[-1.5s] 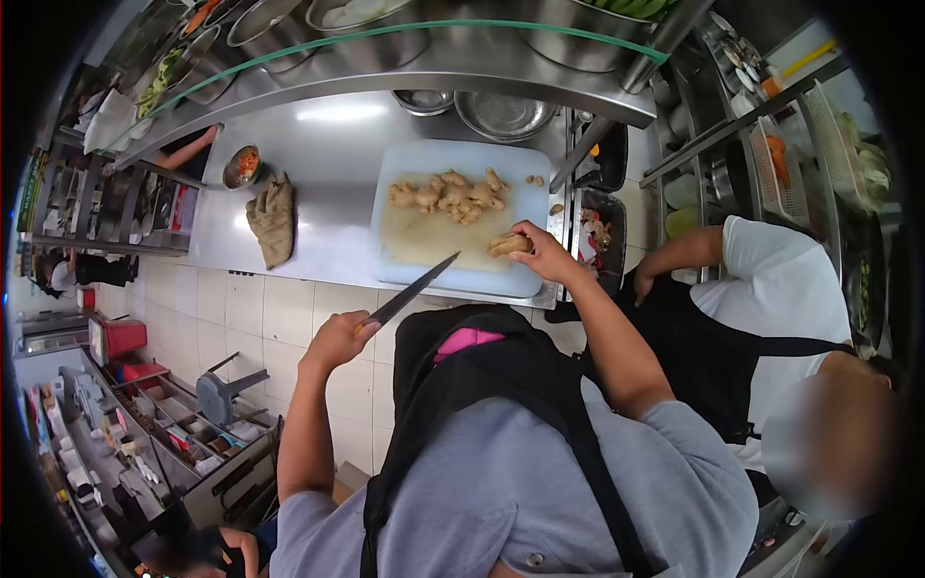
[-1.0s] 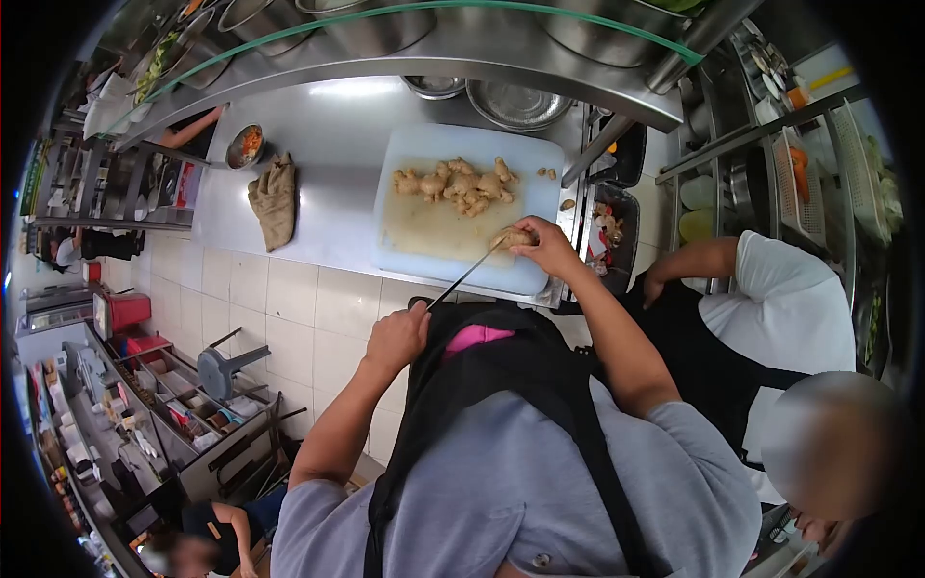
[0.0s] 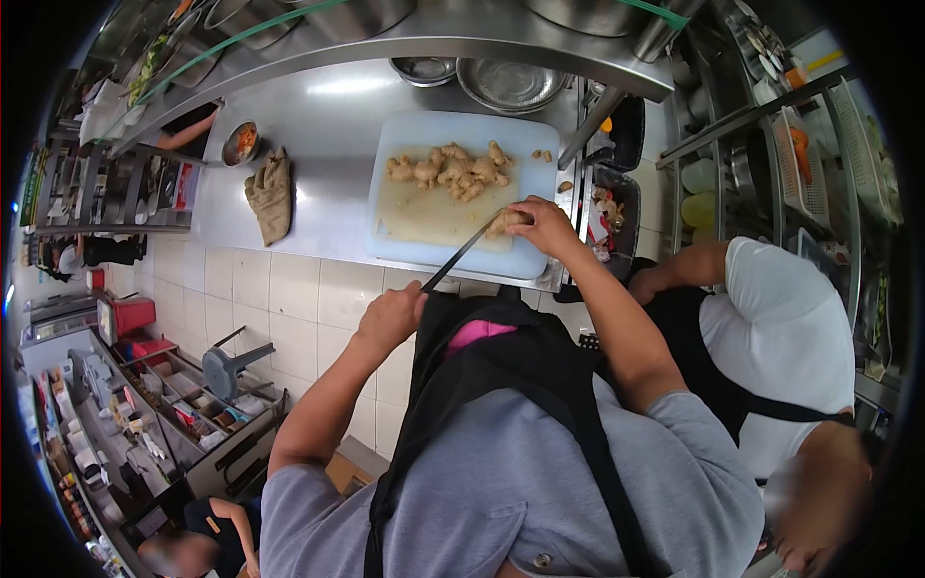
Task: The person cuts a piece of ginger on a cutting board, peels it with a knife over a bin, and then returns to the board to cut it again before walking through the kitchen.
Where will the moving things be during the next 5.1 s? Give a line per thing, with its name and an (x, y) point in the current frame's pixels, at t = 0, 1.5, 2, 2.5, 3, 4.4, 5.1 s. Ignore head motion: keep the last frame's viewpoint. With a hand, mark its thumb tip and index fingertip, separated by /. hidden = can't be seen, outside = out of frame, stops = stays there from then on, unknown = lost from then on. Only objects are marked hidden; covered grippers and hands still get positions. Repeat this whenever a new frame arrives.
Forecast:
chef's knife with yellow handle: (451, 263) (458, 252) (449, 259) (455, 265) (461, 261) (457, 248) (440, 233)
left hand: (425, 299)/(414, 297) (439, 285)/(428, 287) (430, 299)/(420, 302) (438, 300)/(428, 303) (445, 293)/(436, 296) (444, 292)/(439, 295) (432, 273)/(423, 274)
right hand: (512, 232)/(513, 211) (509, 234)/(514, 211) (513, 225)/(519, 200) (513, 232)/(518, 209) (513, 231)/(516, 208) (499, 247)/(497, 221) (501, 240)/(502, 217)

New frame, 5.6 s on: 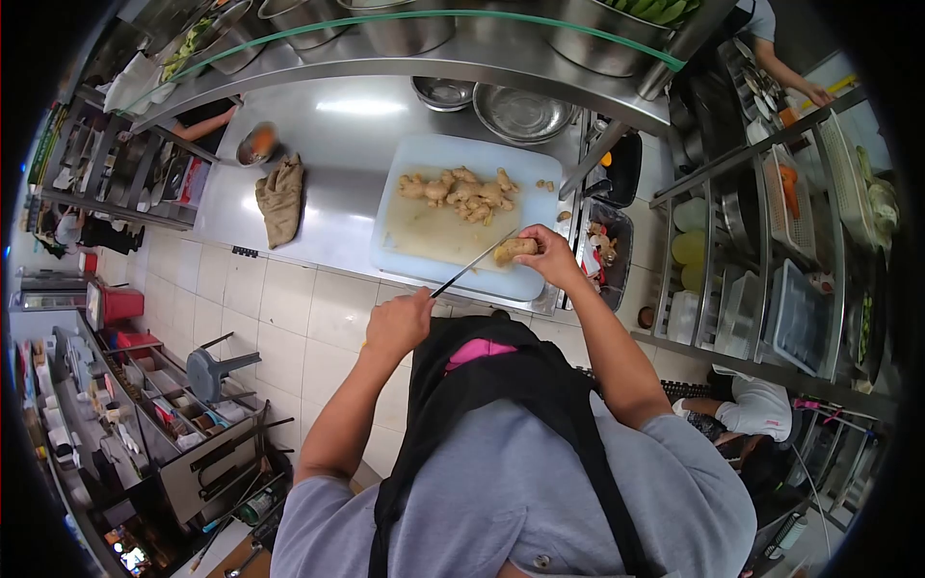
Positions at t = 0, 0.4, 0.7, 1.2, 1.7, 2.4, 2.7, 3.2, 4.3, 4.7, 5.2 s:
chef's knife with yellow handle: (462, 272) (463, 271) (465, 271) (470, 270) (474, 262) (472, 263) (475, 261) (481, 257) (436, 252) (463, 253) (526, 257)
piece of ginger: (513, 250) (501, 250) (500, 250) (499, 248) (500, 249) (498, 255) (499, 253) (500, 253) (494, 238) (531, 258) (614, 277)
left hand: (432, 303)/(421, 302) (438, 305)/(428, 302) (443, 307)/(433, 305) (454, 306)/(443, 305) (455, 300)/(448, 299) (461, 294)/(453, 299) (466, 292)/(458, 299) (475, 289)/(468, 300) (435, 280)/(431, 295) (452, 294)/(442, 290) (505, 291)/(484, 291)
right hand: (517, 260)/(521, 238) (513, 254)/(516, 235) (516, 255)/(519, 239) (515, 252)/(517, 238) (508, 257)/(515, 235) (500, 272)/(513, 241) (501, 273)/(516, 241) (500, 273)/(513, 242) (492, 250)/(499, 232) (521, 253)/(530, 240) (630, 265)/(617, 259)

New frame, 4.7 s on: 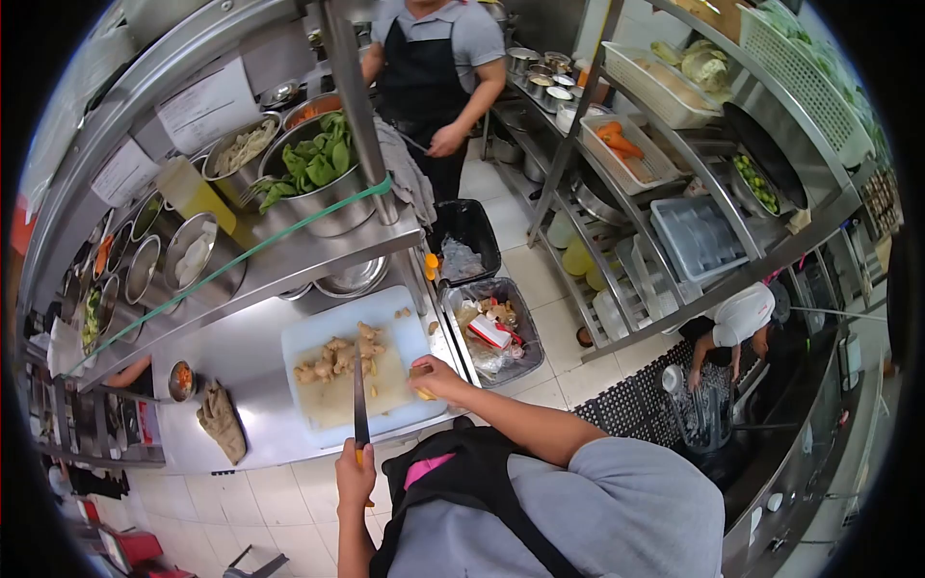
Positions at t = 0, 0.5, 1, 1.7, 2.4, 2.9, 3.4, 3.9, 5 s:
chef's knife with yellow handle: (360, 410) (398, 392) (519, 372) (561, 334) (568, 329) (575, 332) (574, 334) (572, 328) (569, 320)
piece of ginger: (421, 380) (485, 357) (501, 350) (554, 329) (566, 329) (565, 322) (558, 333) (564, 335) (570, 339)
left hand: (369, 446)/(363, 445) (396, 427)/(385, 434) (495, 398)/(468, 391) (547, 358)/(516, 353) (562, 347)/(526, 344) (570, 350)/(538, 353) (564, 356)/(529, 354) (562, 351)/(527, 353) (557, 338)/(522, 346)
right hand: (410, 382)/(413, 366) (491, 340)/(478, 342) (513, 331)/(500, 339) (568, 307)/(557, 315) (580, 306)/(569, 312) (578, 307)/(565, 314) stops

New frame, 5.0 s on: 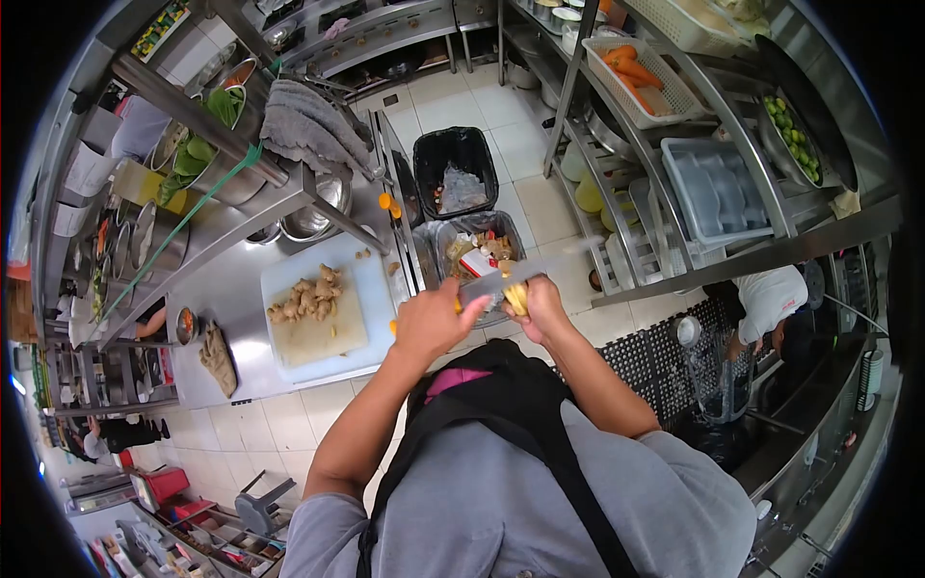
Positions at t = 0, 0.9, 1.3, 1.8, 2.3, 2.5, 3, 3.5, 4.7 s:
chef's knife with yellow handle: (509, 277) (470, 262) (522, 283) (520, 286) (469, 282) (466, 277) (518, 305) (529, 300) (467, 254)
piece of ginger: (516, 298) (526, 282) (523, 285) (516, 289) (524, 280) (524, 277) (514, 272) (506, 274) (502, 269)
left hand: (487, 299)/(452, 302) (449, 295)/(424, 310) (496, 309)/(462, 309) (493, 315)/(458, 312) (446, 312)/(427, 335) (442, 305)/(427, 332) (491, 334)/(459, 331) (507, 329)/(467, 319) (447, 291)/(435, 307)
right hand: (524, 263)/(507, 274) (538, 257)/(518, 270) (525, 260)/(517, 277) (526, 264)/(518, 274) (540, 256)/(520, 274) (539, 248)/(510, 263) (526, 258)/(504, 265) (529, 253)/(499, 271) (504, 269)/(498, 245)

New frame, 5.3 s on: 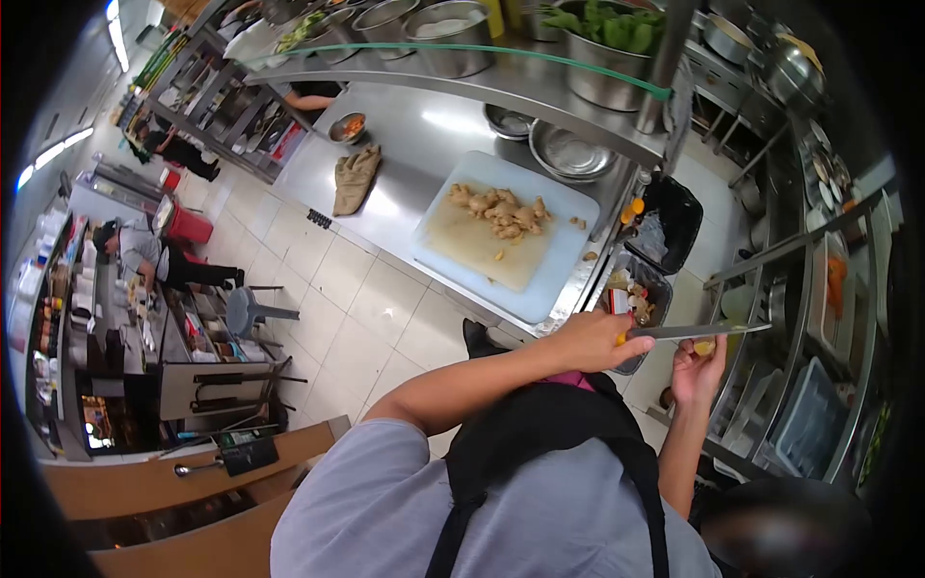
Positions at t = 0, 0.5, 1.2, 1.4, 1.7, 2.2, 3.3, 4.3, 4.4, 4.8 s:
chef's knife with yellow handle: (679, 332) (671, 337) (677, 359) (686, 365) (690, 358) (693, 361) stops
piece of ginger: (702, 344) (679, 310) (664, 322) (676, 327) (681, 330) (690, 330) (696, 330) (694, 326) (712, 333) (697, 332)
left hand: (649, 346)/(618, 341) (641, 348)/(613, 337) (648, 365)/(626, 329) (657, 371)/(634, 334) (662, 364)/(641, 327) (664, 369)/(641, 333) (663, 363)/(638, 339) (670, 364)/(645, 339) stops
right hand: (727, 331)/(710, 325) (700, 294)/(674, 299) (685, 313)/(661, 309) (699, 323)/(667, 305) (700, 329)/(680, 317) (712, 329)/(692, 320) (718, 333)/(695, 326) (702, 326)/(678, 318) (727, 340)/(710, 320) (705, 333)/(684, 326)

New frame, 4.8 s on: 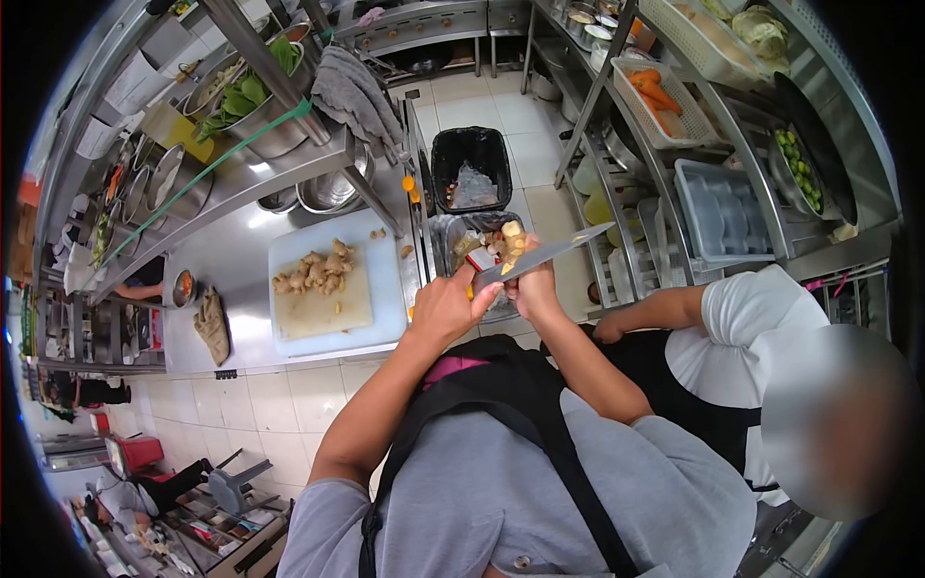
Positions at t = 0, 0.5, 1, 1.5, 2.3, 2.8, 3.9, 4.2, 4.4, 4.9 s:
chef's knife with yellow handle: (526, 262) (523, 257) (523, 247) (503, 248) (313, 347) (330, 341) (337, 335) (344, 345) (338, 349) (353, 338)
piece of ginger: (515, 243) (514, 240) (509, 240) (523, 246) (346, 307) stops
steel cleaver: hidden hidden hidden hidden hidden hidden (406, 118) (412, 126) (420, 153) (487, 137)
left hand: (500, 288)/(470, 286) (499, 283)/(470, 282) (498, 275)/(472, 277) (475, 281)/(455, 287) (321, 381)/(347, 395) (346, 369)/(349, 386) (348, 371)/(350, 389) (354, 376)/(355, 396) (350, 383)/(353, 404) (357, 380)/(354, 393)
right hand: (525, 236)/(501, 246) (532, 232)/(513, 246) (524, 243)/(514, 238) (536, 231)/(523, 237) (348, 303)/(345, 286) (420, 159)/(427, 156) (418, 112)/(416, 105) (421, 118)/(423, 111) (444, 143)/(450, 136) (526, 175)/(532, 168)

